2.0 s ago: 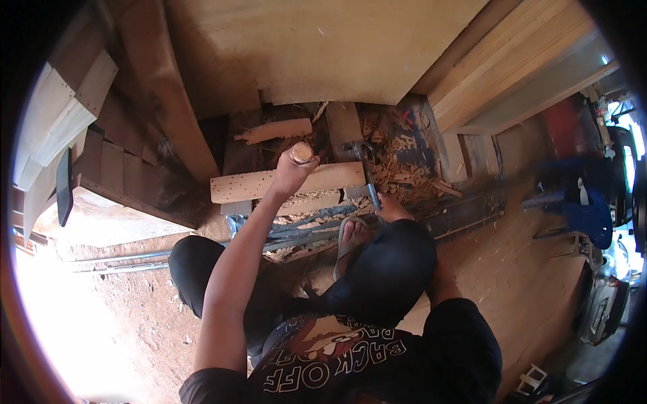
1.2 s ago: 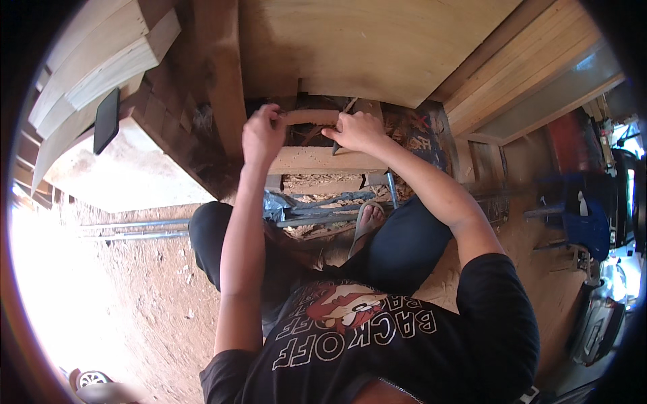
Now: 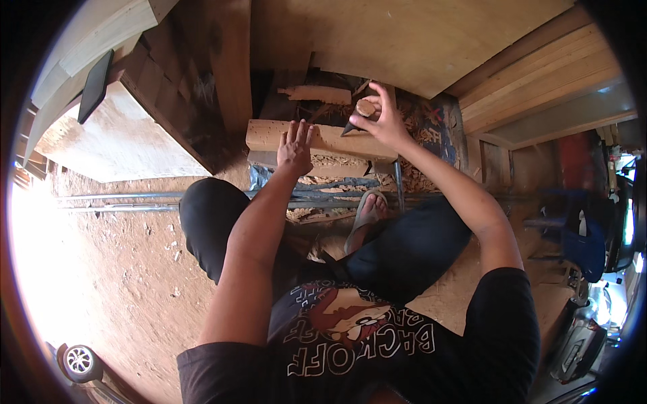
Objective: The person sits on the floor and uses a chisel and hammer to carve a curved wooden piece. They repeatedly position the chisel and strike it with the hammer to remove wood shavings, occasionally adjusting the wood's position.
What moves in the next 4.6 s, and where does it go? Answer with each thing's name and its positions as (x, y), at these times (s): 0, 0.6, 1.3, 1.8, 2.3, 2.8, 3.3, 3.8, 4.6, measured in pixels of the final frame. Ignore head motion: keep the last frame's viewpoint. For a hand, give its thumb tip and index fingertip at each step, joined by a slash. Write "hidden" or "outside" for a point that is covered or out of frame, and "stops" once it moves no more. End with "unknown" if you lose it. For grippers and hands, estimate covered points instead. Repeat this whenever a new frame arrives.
chisel with wooden handle: (359, 115) (356, 116) (353, 115) (364, 121) (371, 113) (369, 114) (370, 118) (364, 107) (351, 100)
right hand: (349, 116)/(367, 84) (342, 127)/(346, 124) (337, 125)/(337, 117) (359, 132)/(358, 118) (371, 120)/(368, 107) (369, 122)/(366, 108) (372, 127)/(366, 112) (359, 122)/(359, 105) (397, 185)/(401, 186)

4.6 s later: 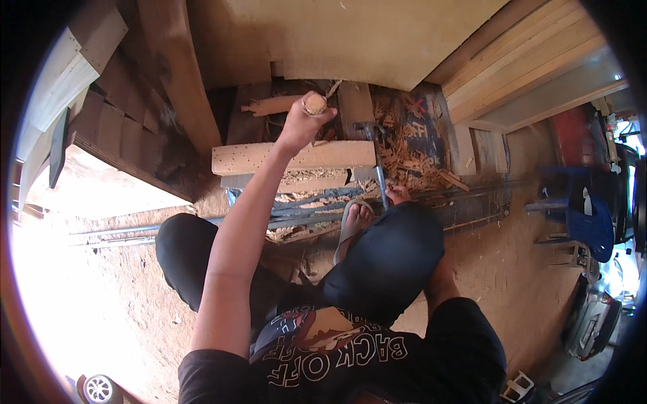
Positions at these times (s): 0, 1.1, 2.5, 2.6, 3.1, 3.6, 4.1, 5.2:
chisel with wooden handle: (314, 109) (311, 111) (316, 120) (317, 119) (315, 117) (306, 122) (309, 124) (312, 123)
claw hammer with blue handle: (379, 168) (378, 166) (395, 148) (398, 142) (378, 136) (397, 142) (391, 133) (358, 153)
left hand: (335, 112)/(325, 110) (334, 112)/(324, 112) (337, 123)/(327, 120) (337, 123)/(328, 121) (333, 122)/(328, 122) (325, 127)/(318, 126) (328, 132)/(321, 130) (330, 131)/(325, 126)
right hand: (384, 189)/(389, 188) (373, 194)/(372, 192) (393, 188)/(393, 190) (396, 186)/(397, 185) (406, 183)/(408, 177) (410, 186)/(412, 183) (425, 179)/(428, 174) (406, 187)/(408, 183)

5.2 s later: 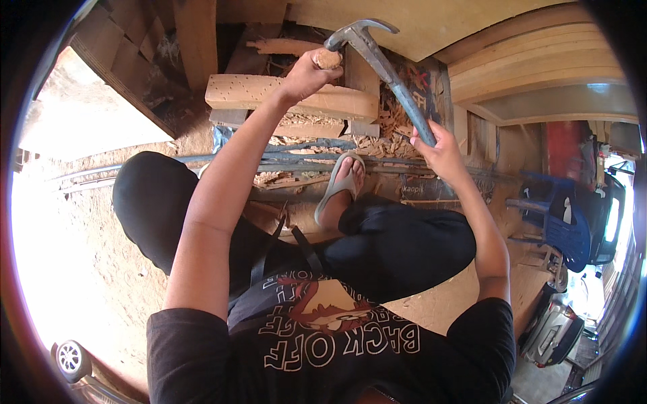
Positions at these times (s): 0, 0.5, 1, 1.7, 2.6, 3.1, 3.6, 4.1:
chisel with wooden handle: (325, 62) (324, 61) (322, 62) (324, 61) (325, 63) (327, 64) (323, 69) (310, 80)
claw hammer with blue handle: (391, 78) (388, 81) (390, 81) (435, 78) (443, 57) (465, 72) (428, 94) (383, 134)
left hand: (342, 72)/(336, 67) (341, 72)/(336, 68) (340, 72)/(334, 67) (340, 72)/(334, 69) (340, 72)/(335, 72) (339, 73)/(333, 71) (343, 83)/(332, 64) (248, 72)/(246, 64)
right hand: (411, 140)/(413, 137) (410, 138)/(413, 136) (411, 137)/(415, 135) (430, 131)/(429, 130) (429, 132)/(430, 133) (432, 134)/(433, 137) (426, 137)/(424, 133) (365, 165)/(365, 164)

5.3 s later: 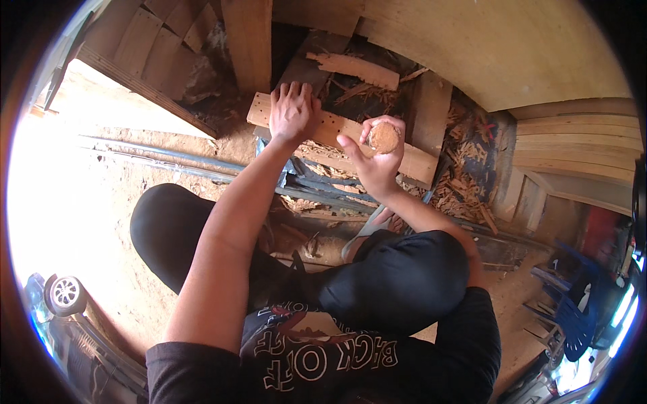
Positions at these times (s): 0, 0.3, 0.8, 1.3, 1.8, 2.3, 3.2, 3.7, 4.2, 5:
chisel with wooden handle: (381, 138) (393, 125) (416, 143) (422, 125) (415, 128) (411, 124) (384, 107) (383, 109) (383, 101) (406, 105)
claw hammer with blue handle: (425, 202) (425, 202) (425, 202) (425, 202) hidden hidden hidden (424, 193) (450, 171) (470, 156)
left hand: (313, 98)/(308, 93) (313, 97)/(307, 93) (313, 97)/(308, 93) (314, 97)/(307, 92) (314, 96)/(306, 90) (313, 97)/(306, 92) (411, 129)/(408, 97) (401, 123)/(400, 119) (409, 113)/(399, 113) (423, 120)/(416, 113)
right hand: (349, 126)/(363, 131) (371, 133)/(386, 133) (425, 139)/(431, 132) (417, 112)/(423, 117) (408, 114)/(414, 119) (401, 111)/(407, 117) (364, 118)/(369, 98) (407, 222)/(414, 222) (434, 195)/(428, 196) (484, 223)/(492, 204)

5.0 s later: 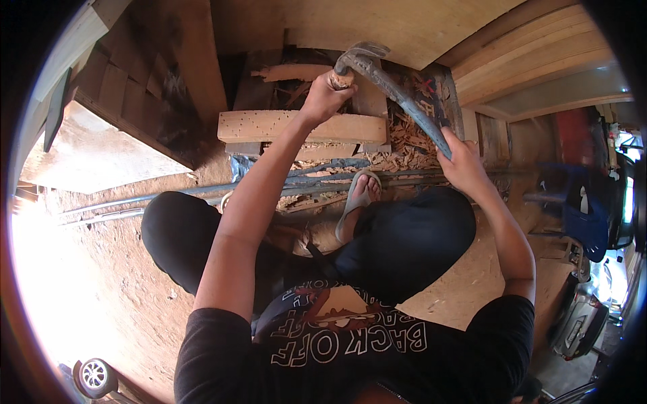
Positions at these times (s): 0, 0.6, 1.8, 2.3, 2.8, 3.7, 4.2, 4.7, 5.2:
chisel with wooden handle: (340, 82) (337, 84) (336, 85) (335, 83) (335, 87) (335, 91) (331, 86) (348, 96) (368, 116)
claw hammer with blue handle: (400, 96) (431, 76) (394, 95) (401, 99) (402, 137) (382, 157) stops
left hand: (357, 88)/(350, 86) (356, 90)/(348, 87) (355, 89)/(348, 85) (356, 85)/(348, 84) (352, 88)/(342, 87) (271, 86)/(267, 83) (272, 95)/(268, 95) stops
right hand: (439, 147)/(440, 130) (452, 142)/(455, 128) (435, 149)/(437, 135) (445, 156)/(444, 137) (398, 163)/(399, 161) (370, 84)/(364, 63) (331, 109)/(335, 97) (357, 105)/(362, 103) (366, 125)/(365, 116)

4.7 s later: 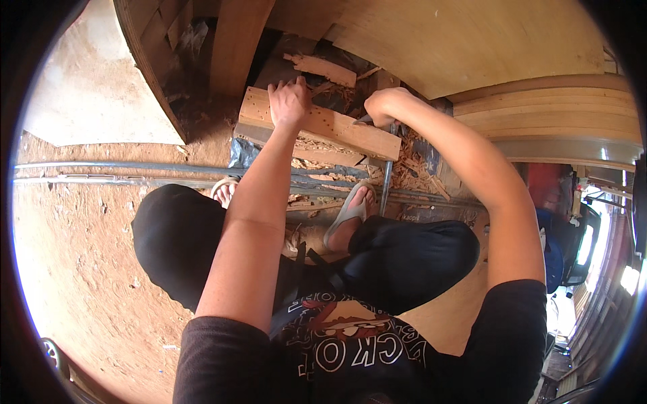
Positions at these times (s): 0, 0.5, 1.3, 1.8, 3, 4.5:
chisel with wooden handle: (379, 111) (389, 134) (357, 120) (388, 98) (385, 141) (380, 114)
right hand: (388, 122)/(389, 121) (387, 142)/(384, 133) (365, 135)/(366, 128) (384, 100)/(388, 95) (382, 143)/(383, 138) (386, 116)/(382, 108)

